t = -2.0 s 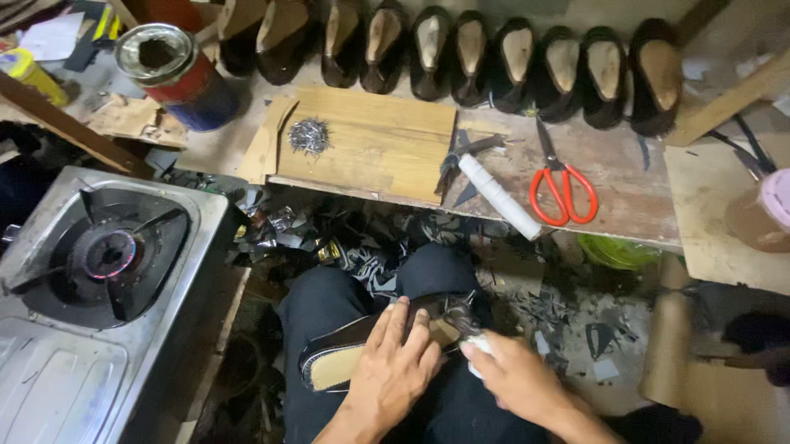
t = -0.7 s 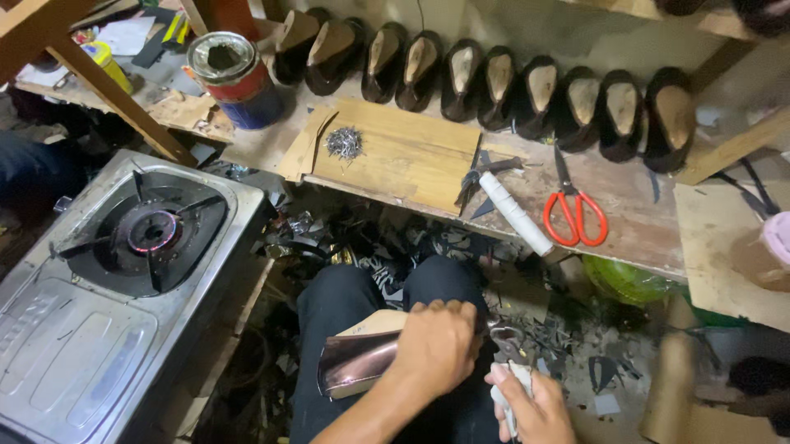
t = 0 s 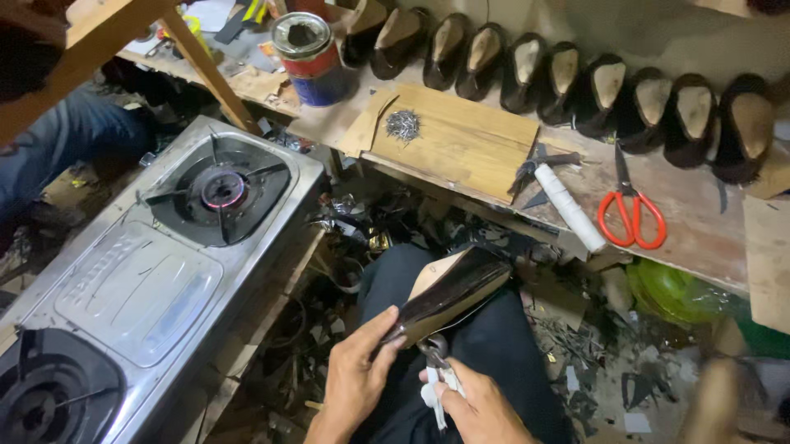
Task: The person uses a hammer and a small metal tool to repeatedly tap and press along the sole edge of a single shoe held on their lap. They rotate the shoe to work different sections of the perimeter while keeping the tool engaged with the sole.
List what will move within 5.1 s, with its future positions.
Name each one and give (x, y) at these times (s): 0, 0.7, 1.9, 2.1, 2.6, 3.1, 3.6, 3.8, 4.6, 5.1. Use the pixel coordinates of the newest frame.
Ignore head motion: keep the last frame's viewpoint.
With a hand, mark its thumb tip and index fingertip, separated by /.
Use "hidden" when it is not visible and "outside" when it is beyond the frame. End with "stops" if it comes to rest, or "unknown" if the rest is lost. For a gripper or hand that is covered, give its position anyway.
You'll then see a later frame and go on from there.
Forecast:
glossy dark brown shoe on a last: (447, 294) (448, 295) (462, 292) (460, 285) (461, 282) (464, 285) (462, 288) (457, 287) (437, 336) (395, 246)
metal pincers with white-wrapped handles: (439, 376) (435, 352) (463, 348) (456, 339) (458, 344) (457, 343) (472, 365) (488, 345) (483, 293) (479, 253)
left hand: (395, 344)/(392, 314) (396, 345)/(398, 312) (418, 331)/(418, 303) (412, 320)/(412, 297) (432, 316)/(428, 292) (415, 331)/(415, 280) (417, 339)/(416, 282) (418, 334)/(411, 289) (384, 312)/(376, 282) (395, 308)/(401, 283)
right hand: (441, 386)/(429, 375) (429, 356)/(431, 342) (466, 362)/(459, 335) (447, 344)/(451, 333) (468, 365)/(471, 354) (450, 357)/(464, 356) (456, 363)/(461, 358) (485, 356)/(489, 349) (509, 386)/(491, 358) (446, 278)/(452, 244)

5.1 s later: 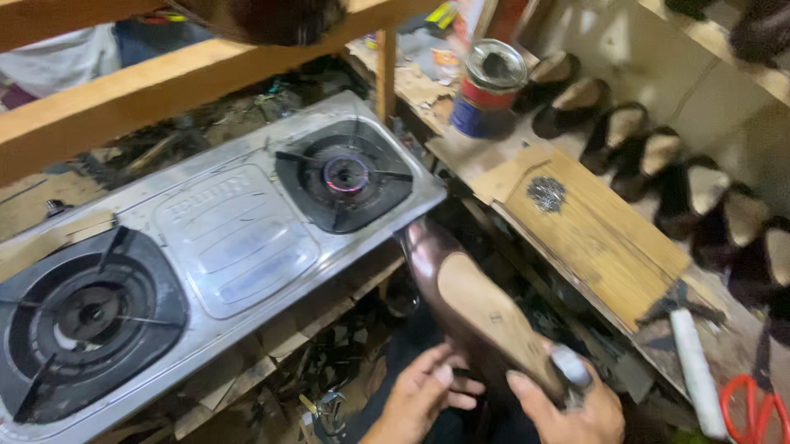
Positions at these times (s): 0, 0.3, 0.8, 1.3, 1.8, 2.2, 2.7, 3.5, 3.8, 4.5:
glossy dark brown shoe on a last: (479, 313) (409, 211) (425, 235) (487, 411) outside outside outside outside outside outside
metal pincers with white-wrapped handles: (570, 372) (464, 221) (503, 238) outside outside outside outside outside outside outside
left hand: (444, 370)/(455, 344) (459, 376)/(470, 352) (420, 348)/(438, 319) (502, 414)/(489, 354) outside/(558, 421) outside/(556, 419) outside/(562, 426) outside/(565, 430) outside/(560, 423) outside/(557, 427)
right hand: (521, 377)/(543, 345) (434, 242)/(453, 222) (463, 262)/(480, 240) outside outside outside outside outside outside outside

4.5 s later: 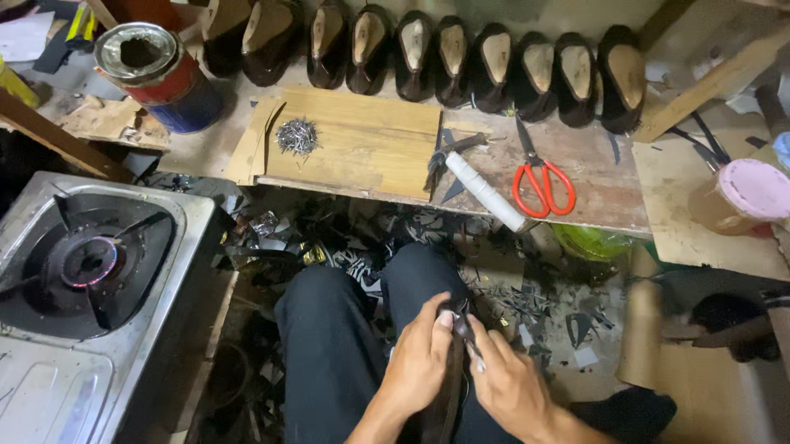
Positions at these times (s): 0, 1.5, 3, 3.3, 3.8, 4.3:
glossy dark brown shoe on a last: (452, 372) (451, 372) (415, 344) (417, 347) stops
metal pincers with white-wrapped handles: (473, 349) (490, 380) (434, 397) stops
hammer with white handle: (474, 181) (474, 181) (471, 170) (610, 285) (479, 314) (453, 315)
left hand: (442, 319)/(443, 297) (450, 368)/(439, 322) (383, 286)/(405, 279) (364, 283)/(411, 280) (367, 277)/(409, 272) (362, 279)/(405, 269)
right hand: (473, 359)/(470, 313) (481, 389)/(485, 384) (474, 186)/(477, 157) (571, 287)/(548, 265) (460, 320)/(452, 299) (466, 343)/(468, 326)

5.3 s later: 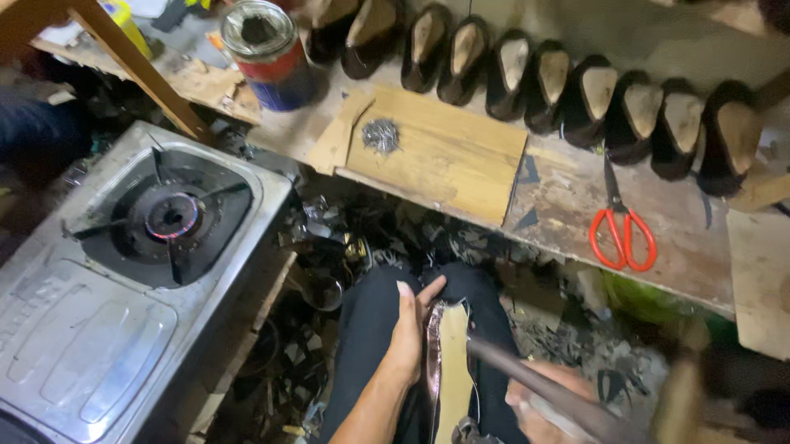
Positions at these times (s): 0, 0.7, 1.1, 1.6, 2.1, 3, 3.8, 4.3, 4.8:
glossy dark brown shoe on a last: (452, 370) (450, 372) (439, 360) (416, 370) (462, 404) (473, 408) (419, 366) (447, 393) (431, 379)
metal pincers with white-wrapped handles: (474, 435) (474, 435) (474, 435) (509, 434) (544, 432) (524, 430) (443, 399) outside (468, 403)
hammer with white handle: (549, 401) (543, 298) (559, 225) (569, 235) stops
left hand: (403, 283)/(447, 279) (405, 284)/(447, 278) (404, 287)/(439, 284) (417, 315)/(417, 308) (465, 391)/(464, 351) (483, 406)/(468, 357) (394, 358)/(412, 320) (443, 418)/(438, 349) (420, 406)/(426, 333)
right hand: (496, 388)/(494, 380) (538, 324)/(564, 285) (549, 260)/(562, 232) outside/(456, 440) outside (511, 434)/(500, 391) (444, 393)/(438, 335) outside (493, 401)/(463, 352)

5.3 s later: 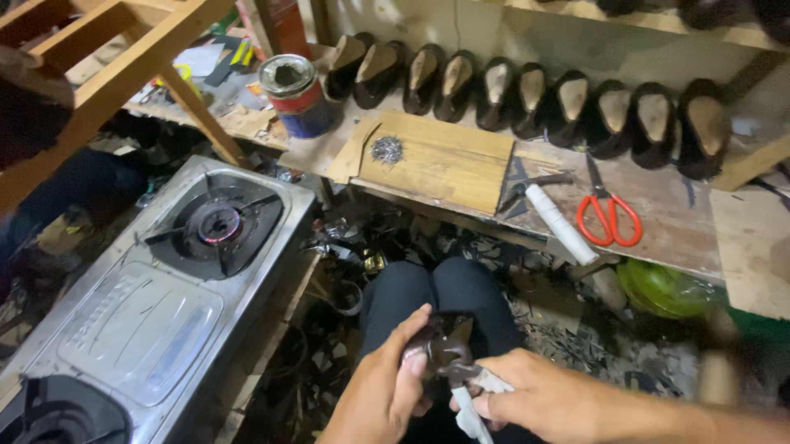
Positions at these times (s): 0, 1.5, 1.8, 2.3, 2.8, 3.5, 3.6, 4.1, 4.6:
glossy dark brown shoe on a last: (439, 345) (442, 346) (433, 340) (439, 345) (437, 344) (441, 349) (441, 350) (437, 358) (439, 362)
metal pincers with white-wrapped handles: (474, 387) (469, 367) (453, 369) (465, 374) (458, 379) (451, 395) (452, 396) (450, 407) (453, 429)
left hand: (416, 359)/(424, 316) (428, 373)/(427, 312) (415, 351)/(420, 310) (420, 359)/(419, 311) (411, 356)/(412, 316) (408, 363)/(418, 325) (412, 362)/(416, 321) (417, 374)/(418, 335) (419, 393)/(418, 349)
right hand: (483, 410)/(477, 415) (495, 381)/(463, 328) (464, 377)/(447, 325) (490, 399)/(459, 335) (458, 397)/(439, 348) (454, 407)/(443, 353) (454, 409)/(446, 357) (455, 414)/(452, 368) outside/(450, 382)

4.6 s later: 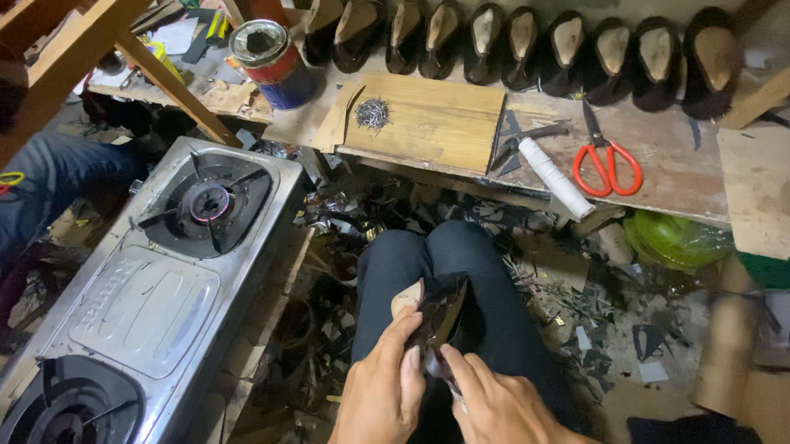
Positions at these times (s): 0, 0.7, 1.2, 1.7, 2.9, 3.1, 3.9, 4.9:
glossy dark brown shoe on a last: (432, 321) (431, 326) (430, 320) (428, 319) (447, 318) (448, 319) (453, 319) (454, 317)
metal pincers with white-wrapped handles: (452, 385) (461, 400) (449, 391) (439, 381) hidden hidden hidden hidden
hammer with white handle: (546, 168) (546, 168) (546, 168) (546, 168) (558, 178) (638, 250) (538, 280) (499, 283)
left hand: (413, 351)/(410, 310) (409, 378)/(408, 335) (400, 368)/(402, 330) (392, 371)/(397, 332) (451, 253)/(453, 258) (454, 251)/(458, 255) (463, 259)/(466, 264) (464, 257)/(465, 262)
right hand: (457, 399)/(448, 341) (471, 426)/(468, 440) (451, 403)/(439, 376) (433, 394)/(452, 394) (572, 214)/(582, 190) (641, 304)/(661, 263) (531, 321)/(523, 290) (530, 330)/(501, 282)

